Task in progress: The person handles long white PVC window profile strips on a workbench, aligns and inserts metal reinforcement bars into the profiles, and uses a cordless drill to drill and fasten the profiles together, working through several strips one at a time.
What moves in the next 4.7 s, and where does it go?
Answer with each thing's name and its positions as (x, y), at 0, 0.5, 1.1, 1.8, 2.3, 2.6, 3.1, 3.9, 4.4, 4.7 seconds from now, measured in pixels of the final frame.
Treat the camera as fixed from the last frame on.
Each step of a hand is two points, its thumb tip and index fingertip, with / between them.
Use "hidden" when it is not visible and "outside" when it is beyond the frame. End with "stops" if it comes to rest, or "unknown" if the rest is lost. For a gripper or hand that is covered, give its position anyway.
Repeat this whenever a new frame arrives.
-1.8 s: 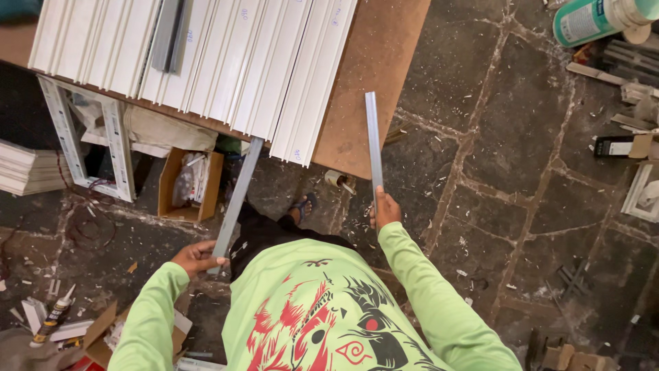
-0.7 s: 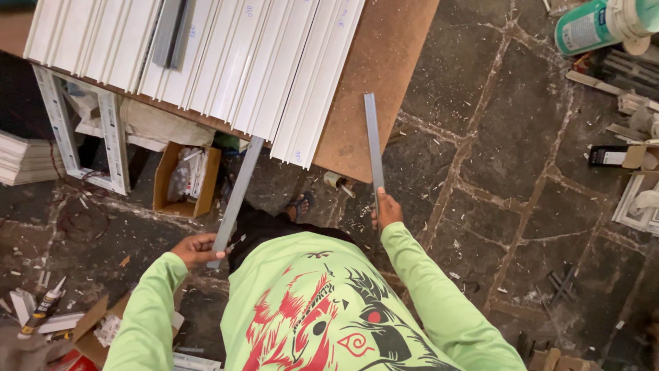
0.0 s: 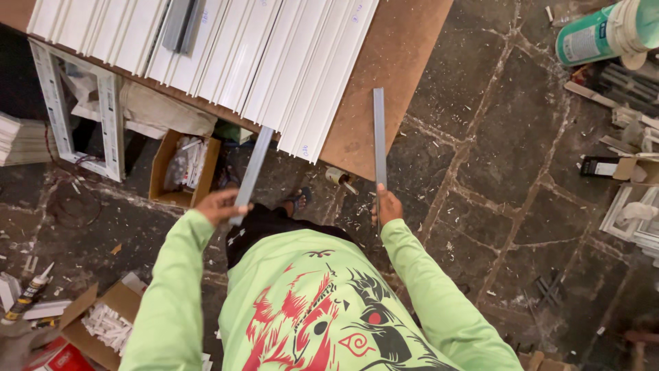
short grey metal reinforcement bar: (251, 175) (279, 157) (279, 157) (279, 157) (279, 157) (279, 157) (279, 157) (279, 157) (279, 157) (278, 149)
grey metal channel bar: (380, 150) (366, 158) (277, 239) (319, 108) (306, 135) (300, 129) (297, 119) (296, 114) (266, 240) (257, 228)
left hand: (251, 207)/(255, 193) (265, 141)/(264, 127) (268, 127)/(266, 125) (281, 134)/(287, 130) (280, 142)/(286, 138) (275, 134)/(279, 130) (274, 125)/(278, 121) (272, 117)/(275, 115) (269, 119)/(274, 116) (265, 118)/(271, 114)
right hand: (386, 180)/(378, 196) (364, 204)/(370, 205) (265, 293)/(273, 287) (304, 152)/(291, 162) (292, 180)/(278, 188) (286, 177)/(272, 187) (284, 166)/(270, 177) (285, 159)/(271, 170) (258, 294)/(246, 310) (248, 281)/(236, 297)

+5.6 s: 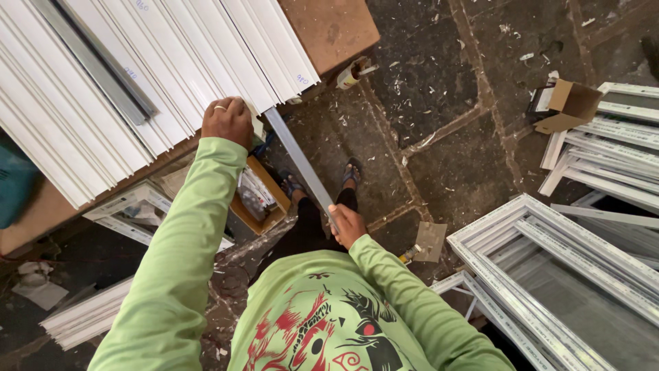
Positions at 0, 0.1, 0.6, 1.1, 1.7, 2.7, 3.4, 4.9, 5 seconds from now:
grey metal channel bar: (304, 167) (304, 167) (304, 168) (296, 159) (286, 136) (281, 126) (318, 163) outside outside
left hand: (244, 117)/(243, 108) (245, 117)/(243, 111) (244, 119)/(245, 112) (242, 120)/(243, 114) (248, 117)/(248, 111) (249, 116)/(249, 109) (252, 120)/(251, 109) (251, 110)/(233, 98) (262, 123)/(246, 110)
right hand: (333, 207)/(333, 223) (333, 208)/(332, 224) (331, 209)/(332, 226) (319, 194)/(322, 210) (302, 159)/(303, 177) (292, 140)/(292, 158) (353, 201)/(354, 213) outside outside

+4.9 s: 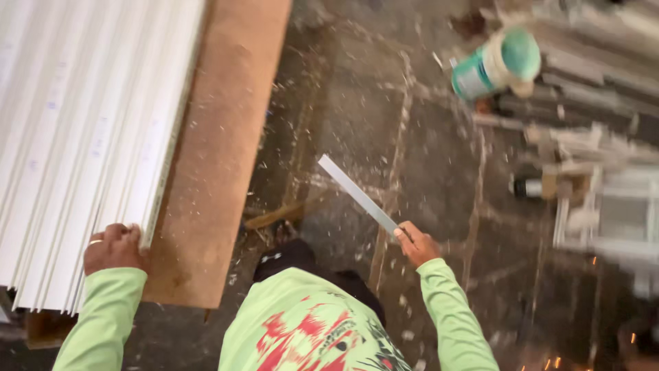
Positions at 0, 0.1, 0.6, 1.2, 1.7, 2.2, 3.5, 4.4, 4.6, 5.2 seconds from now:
grey metal channel bar: (364, 199) (352, 160) outside outside outside outside outside outside outside outside
white PVC window profile: (150, 124) (150, 124) (178, 172) (182, 185) (189, 188) (177, 190) (150, 179) (167, 170) stops
left hand: (142, 249)/(136, 230) (143, 264)/(140, 244) (211, 159)/(195, 140) (224, 164)/(218, 154) (237, 160)/(192, 134) (229, 169)/(185, 142) (213, 173)/(158, 146) (226, 172)/(173, 142) (226, 168)/(175, 140) (230, 163)/(181, 138)
right hand: (398, 226)/(399, 229) (396, 186)/(399, 189) outside outside outside outside outside outside outside (259, 5)/(260, 15)

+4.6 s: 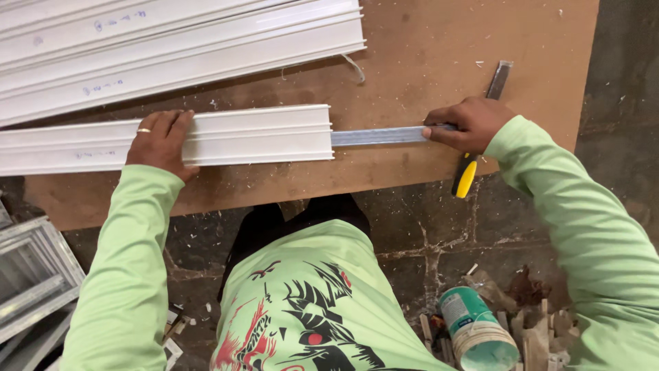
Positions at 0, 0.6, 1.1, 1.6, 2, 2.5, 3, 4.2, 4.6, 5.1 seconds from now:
grey metal channel bar: (379, 135) (356, 138) (347, 136) (349, 139) (401, 138) (501, 69) (414, 88) (425, 109) stops
white PVC window profile: (118, 145) (118, 145) (117, 144) (117, 149) (118, 154) (136, 145) stops
left hand: (194, 170)/(189, 114) (206, 168)/(201, 113) (208, 166)/(203, 112) (208, 170)/(203, 117) (208, 173)/(202, 120) (224, 157)/(216, 102) (214, 205)/(191, 185) (23, 206)/(39, 199) outside outside
right hand: (426, 134)/(426, 129) (383, 136)/(384, 132) (365, 135)/(367, 130) (371, 139)/(374, 134) (448, 147)/(447, 124) (520, 146)/(527, 140) (404, 122)/(438, 93) (42, 109)/(43, 92) (66, 115)/(84, 97) (94, 142)/(122, 133)

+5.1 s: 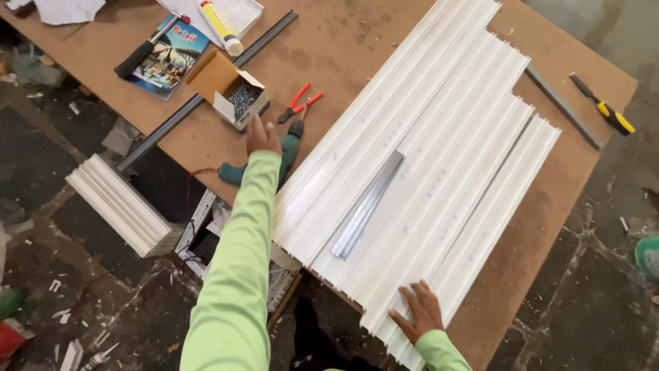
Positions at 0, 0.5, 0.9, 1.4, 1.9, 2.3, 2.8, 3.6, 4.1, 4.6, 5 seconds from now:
teal electric drill: (283, 157) (283, 157) (283, 157) (283, 157) (283, 157) (282, 155) (286, 289) outside outside outside outside
handful of small dark screws: hidden hidden (254, 102) (244, 100) hidden hidden hidden hidden hidden hidden (444, 302)
left hand: (272, 114)/(252, 99) (256, 101)/(256, 96) (253, 97)/(252, 94) (246, 81)/(254, 75) (255, 106)/(255, 118) (297, 169)/(271, 166) (248, 276)/(263, 263) (411, 350)/(410, 342) (413, 323)/(414, 325) (409, 295)/(409, 304) (445, 283)/(450, 295)
right hand: (393, 312)/(403, 288) (398, 323)/(409, 299) (399, 320)/(411, 298) (402, 312)/(411, 292) (408, 305)/(415, 292) (378, 296)/(381, 283) (371, 363)/(368, 312) outside outside outside outside

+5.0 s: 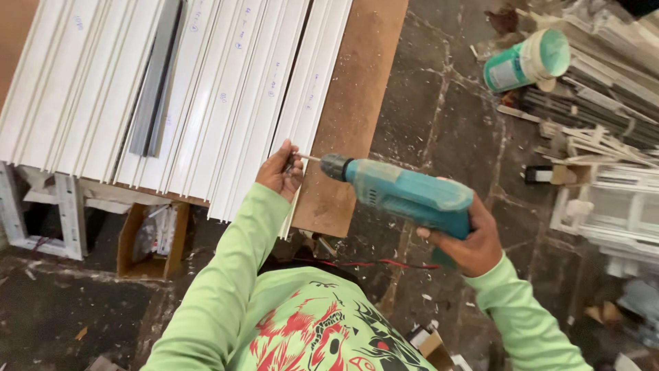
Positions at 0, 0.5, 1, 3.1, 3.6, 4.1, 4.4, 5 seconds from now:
teal electric drill: (409, 196) (390, 80) (376, 67) hidden hidden (345, 56) (406, 87) (389, 185)
handful of small dark screws: (291, 165) (254, 237) (204, 234) hidden hidden hidden hidden (262, 159)
left hand: (285, 145)/(295, 156) (259, 215)/(265, 221) (199, 213)/(213, 216) unknown
right hand: (421, 234)/(439, 181) (397, 110)/(417, 56) (385, 93)/(398, 43) unknown

